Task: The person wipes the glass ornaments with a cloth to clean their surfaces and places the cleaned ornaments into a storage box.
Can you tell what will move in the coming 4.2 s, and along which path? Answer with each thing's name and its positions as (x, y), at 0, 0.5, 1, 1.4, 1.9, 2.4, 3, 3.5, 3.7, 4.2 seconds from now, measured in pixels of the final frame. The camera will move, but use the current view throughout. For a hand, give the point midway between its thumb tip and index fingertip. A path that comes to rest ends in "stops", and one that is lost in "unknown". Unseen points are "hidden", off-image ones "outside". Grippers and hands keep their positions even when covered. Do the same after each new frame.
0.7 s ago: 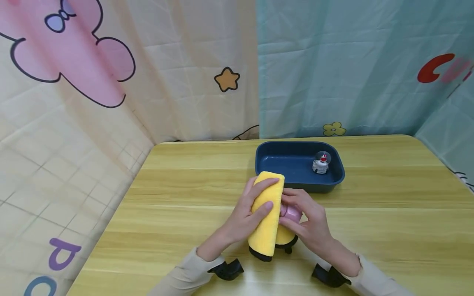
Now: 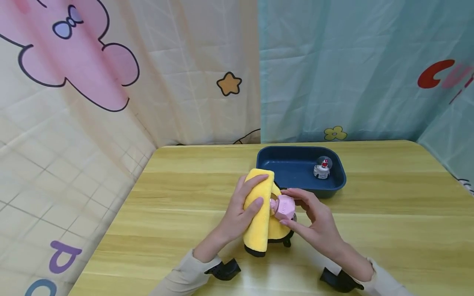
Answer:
left hand: (265, 188) (272, 194) (271, 196) (270, 193) (272, 195) (275, 199) stops

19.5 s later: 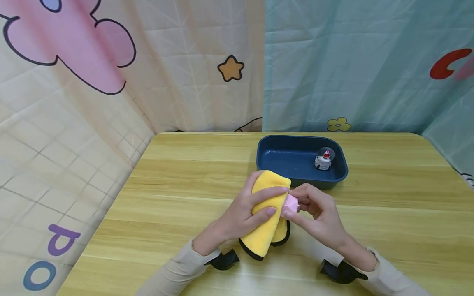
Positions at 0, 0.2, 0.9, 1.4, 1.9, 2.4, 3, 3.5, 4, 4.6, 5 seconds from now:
snow globe with pink base: (287, 206) (287, 205) (286, 206) (284, 207) (282, 207) (281, 207) (284, 206) (287, 207) (292, 208) (290, 219) (288, 207)
left hand: (280, 201) (280, 202) (279, 197) (278, 196) (277, 194) (277, 192) (279, 193) (281, 201) (286, 205) (285, 201) (277, 191)
right hand: (285, 206) (286, 206) (283, 207) (282, 211) (280, 214) (279, 215) (282, 214) (285, 209) (283, 211) (277, 217) (280, 206)

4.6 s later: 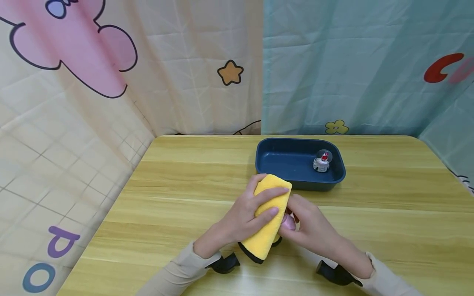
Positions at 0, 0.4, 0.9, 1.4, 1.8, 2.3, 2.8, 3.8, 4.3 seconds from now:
yellow cloth with black trim: (266, 217) (262, 211) (265, 213) (268, 212) (263, 208) stops
snow globe with pink base: (288, 220) (287, 208) (291, 201) (290, 202) (286, 200) (283, 205) (283, 208) stops
left hand: (283, 201) (276, 192) (277, 192) (278, 193) (273, 190) (271, 191) (272, 191) (270, 191) (272, 195)
right hand: (275, 217) (279, 207) (287, 200) (287, 200) (285, 199) (283, 210) (281, 213) (277, 218) (282, 216)

